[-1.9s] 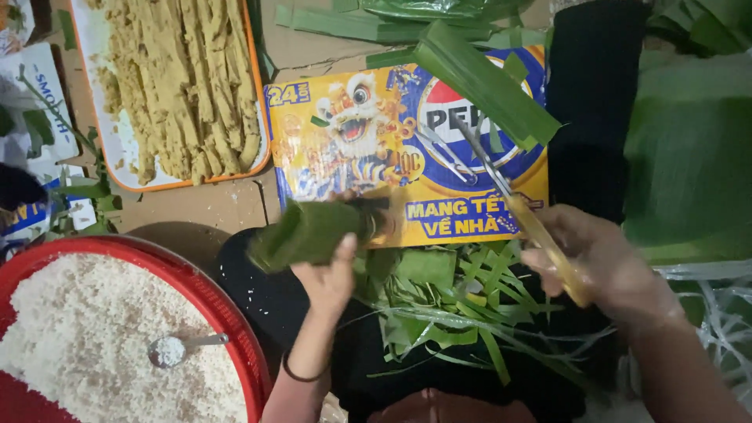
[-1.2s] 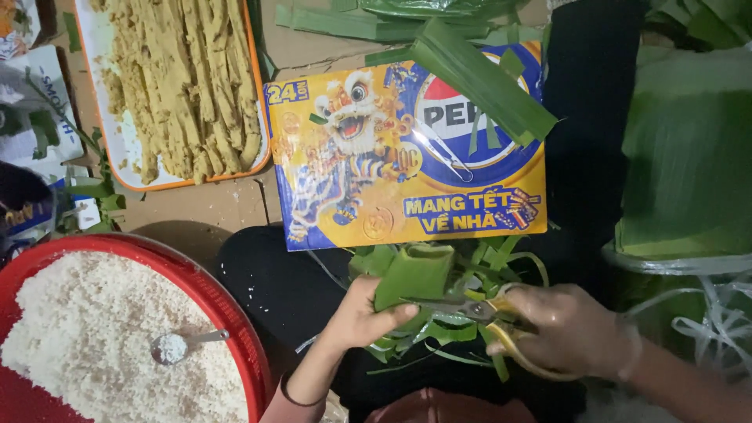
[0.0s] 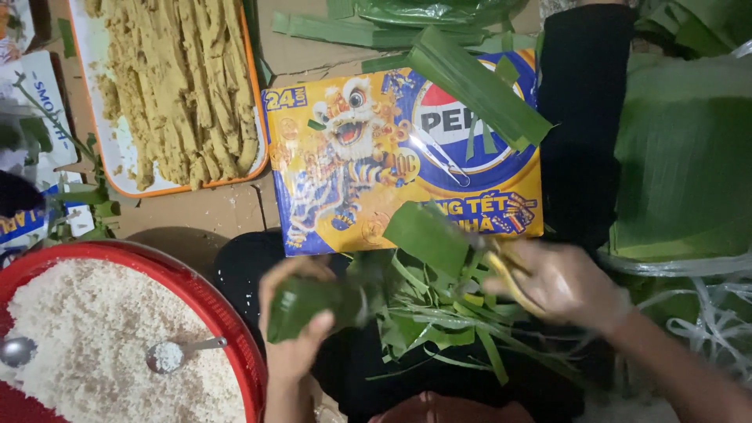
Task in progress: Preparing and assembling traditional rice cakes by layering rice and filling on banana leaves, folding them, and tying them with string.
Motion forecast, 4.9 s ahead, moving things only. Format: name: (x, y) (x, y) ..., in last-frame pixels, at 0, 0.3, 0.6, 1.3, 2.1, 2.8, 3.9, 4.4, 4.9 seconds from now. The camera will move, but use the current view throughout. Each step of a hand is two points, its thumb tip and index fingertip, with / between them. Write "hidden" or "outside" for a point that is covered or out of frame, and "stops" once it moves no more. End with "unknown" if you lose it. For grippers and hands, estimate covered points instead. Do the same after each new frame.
banana-leaf wrapped rice cake roll: (323, 303) (337, 276) (375, 261) (407, 252) (418, 266) (412, 258) (407, 257) (399, 251) (399, 249)
cream-handled scissors: (493, 253) (487, 277) (453, 200) (454, 187) stops
wide banana leaf offcut: (427, 237) (428, 281) stops
left hand: (342, 314)/(315, 263) (373, 289)/(345, 255) (421, 256)/(387, 227) (430, 249)/(412, 224) (435, 258)/(424, 235) (430, 285)/(418, 230) (404, 280)/(419, 242) (398, 274)/(401, 251) (407, 268)/(401, 230)
right hand: (497, 297)/(498, 280) (491, 298)/(484, 277) (475, 245)/(484, 214) (421, 306)/(421, 294) (455, 293)/(445, 258) (434, 266)/(429, 246) (431, 275)/(425, 255) (418, 289)/(391, 255) (413, 278)/(397, 249)

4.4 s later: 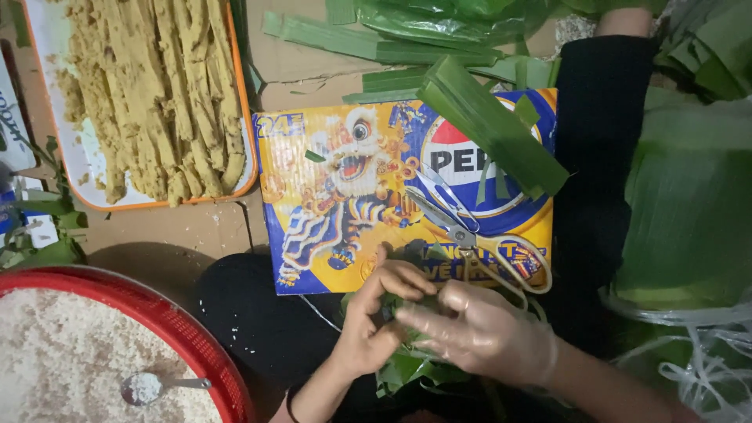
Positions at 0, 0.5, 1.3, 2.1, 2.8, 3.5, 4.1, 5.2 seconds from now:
banana-leaf wrapped rice cake roll: (405, 302) (406, 301) (411, 294) (407, 288) (393, 306) (417, 302) (420, 291) (415, 292)
banana leaf strip: (493, 127) (493, 127) (477, 142) (466, 247) (414, 303) (418, 312) (419, 299) (416, 305)
banana leaf strip: hidden hidden hidden (477, 154) (477, 154) (477, 154) (477, 154) (469, 137)
left hand: (403, 327)/(409, 304) (415, 323)/(409, 280) (412, 331)/(401, 304) (411, 324)/(397, 297) (406, 328)/(399, 305) (432, 341)/(434, 284) (424, 320)/(436, 277) (431, 315)/(436, 275)
right hand: (423, 340)/(399, 312) (419, 329)/(405, 303) (503, 167)/(532, 145) (500, 277)/(519, 239) (420, 351)/(417, 308) (416, 321)/(403, 278) (433, 310)/(428, 262) (481, 176)/(506, 167)

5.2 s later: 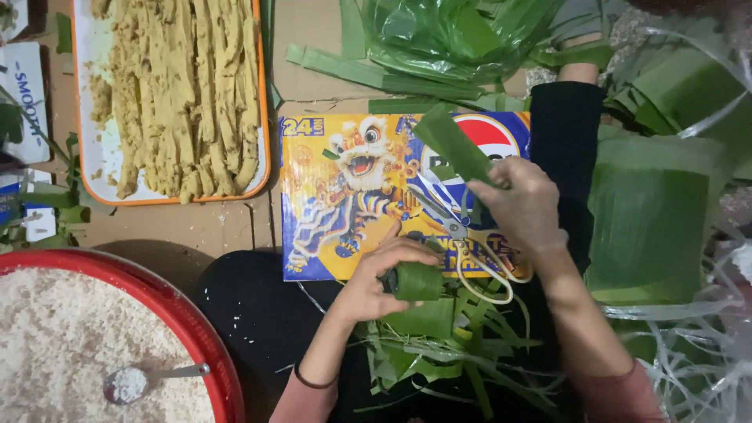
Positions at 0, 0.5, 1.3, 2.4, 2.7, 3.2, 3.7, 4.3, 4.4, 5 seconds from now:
banana-leaf wrapped rice cake roll: (414, 278) (399, 272) (403, 272) (409, 286) (404, 286) (412, 280) (426, 281) (450, 283) (445, 274) (449, 273)
banana leaf strip: (458, 150) (412, 275) (409, 265) (409, 284) (404, 284) (411, 278) (426, 280) (452, 282) (446, 273) (451, 272)
translucent plastic string: hidden hidden hidden (445, 334) (445, 334) (404, 351) (428, 369) (408, 317) (463, 305) (463, 249)
left hand: (427, 301)/(433, 261) (394, 296)/(419, 263) (390, 296)/(421, 266) (427, 318)/(428, 252) (443, 290)/(426, 257) (432, 281)/(422, 255) (448, 281)/(435, 251) (440, 305)/(454, 245) (461, 275)/(452, 241) (466, 268)/(445, 246)
right hand: (468, 185)/(490, 177) (443, 302)/(433, 276) (429, 313)/(409, 273) (410, 286)/(396, 257) (403, 287)/(396, 245) (410, 372)/(394, 351) (468, 362)/(471, 360) (469, 278)/(465, 259) (483, 314)/(474, 293) (476, 245)/(465, 235)

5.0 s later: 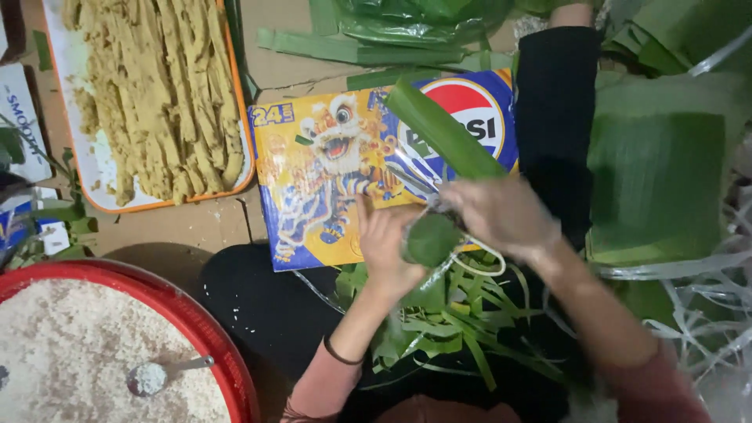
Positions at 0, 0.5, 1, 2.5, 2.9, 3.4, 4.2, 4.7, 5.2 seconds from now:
banana-leaf wrapped rice cake roll: (430, 239) (431, 231) (408, 226) (383, 241) (393, 237) (387, 243) (386, 249) (392, 249) (394, 244)
banana leaf strip: (430, 237) (432, 229) (409, 224) hidden hidden hidden hidden hidden hidden
translucent plastic string: (432, 211) (409, 258) (443, 210) (403, 234) (413, 251) (407, 268) (403, 247) (413, 253) (417, 246)
left hand: (448, 232)/(424, 212) (425, 219)/(421, 206) (436, 214)/(408, 204) (392, 259)/(390, 248) (423, 282)/(417, 244) (378, 249)/(386, 231) (408, 264)/(414, 245) (397, 259)/(395, 259) (389, 254)/(391, 254)
right hand: (455, 207)/(444, 199) (419, 278)/(402, 252) (444, 221)/(451, 188) (398, 260)/(397, 249) (406, 262)/(402, 262) (417, 295)/(413, 298) (397, 260)/(385, 252) (436, 261)/(426, 258) (405, 271)/(405, 260)

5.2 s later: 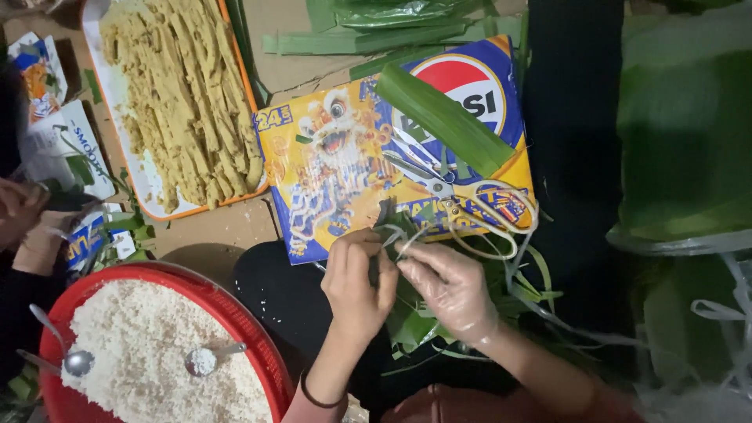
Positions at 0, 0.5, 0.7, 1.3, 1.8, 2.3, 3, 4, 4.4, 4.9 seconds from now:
banana-leaf wrapped rice cake roll: (388, 241) (389, 238) (391, 236) (396, 241) (396, 238) (376, 242) (363, 234) (372, 244) (410, 303) (402, 322)
translucent plastic string: (401, 244) (401, 238) (401, 237) (405, 252) (401, 249) (364, 259) (354, 259) (354, 236) (398, 280) (393, 306)
left hand: (382, 252)/(383, 252) (396, 254)/(395, 254) (400, 260)/(394, 253) (404, 270)/(402, 254) (397, 257)/(396, 260) (345, 251)/(357, 238) (383, 298)/(375, 286) (355, 296)/(337, 267) (408, 340)/(362, 260) (399, 318)/(371, 281)
right hand: (402, 268)/(401, 256) (401, 248)/(401, 247) (407, 258)/(403, 252) (414, 265)/(408, 266) (409, 262)/(403, 265) (427, 177)/(425, 170) (401, 268)/(384, 251) (387, 266)/(379, 223) (450, 318)/(428, 306) (437, 339)/(421, 333)

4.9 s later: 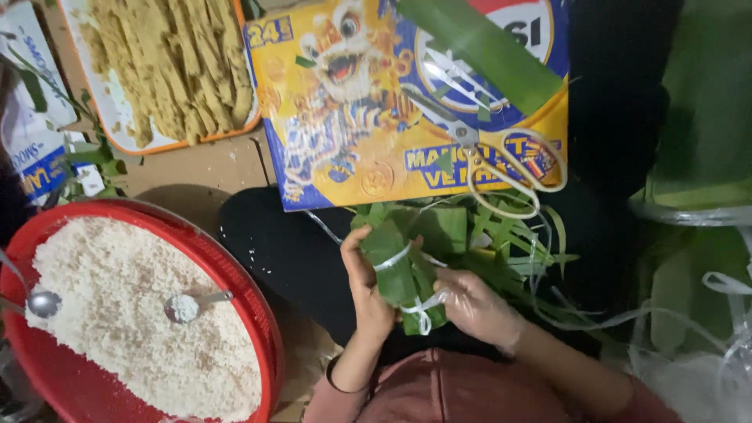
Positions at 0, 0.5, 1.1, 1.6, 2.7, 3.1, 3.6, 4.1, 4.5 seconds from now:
banana-leaf wrapped rice cake roll: (403, 276) (399, 272) (410, 260) (405, 266) (408, 273) (398, 266) (376, 264) (391, 266) (397, 278)
translucent plastic string: (394, 258) (410, 258) (420, 249) (413, 253) (413, 260) (405, 260) (380, 246) (399, 247) (404, 257)
left hand: (402, 271)/(372, 230) (393, 267)/(368, 236) (406, 262)/(392, 219) (399, 266)/(394, 221) (400, 273)/(399, 228) (395, 280)/(387, 233) (374, 268)/(359, 226) (393, 268)/(383, 223) (391, 271)/(389, 225)
right hand: (437, 294)/(420, 287) (413, 297)/(415, 268) (415, 288)/(431, 254) (429, 286)/(441, 280) (432, 297)/(440, 286) (431, 295)/(430, 266) (487, 284)/(487, 268) (422, 283)/(414, 271) (468, 250)/(467, 237)

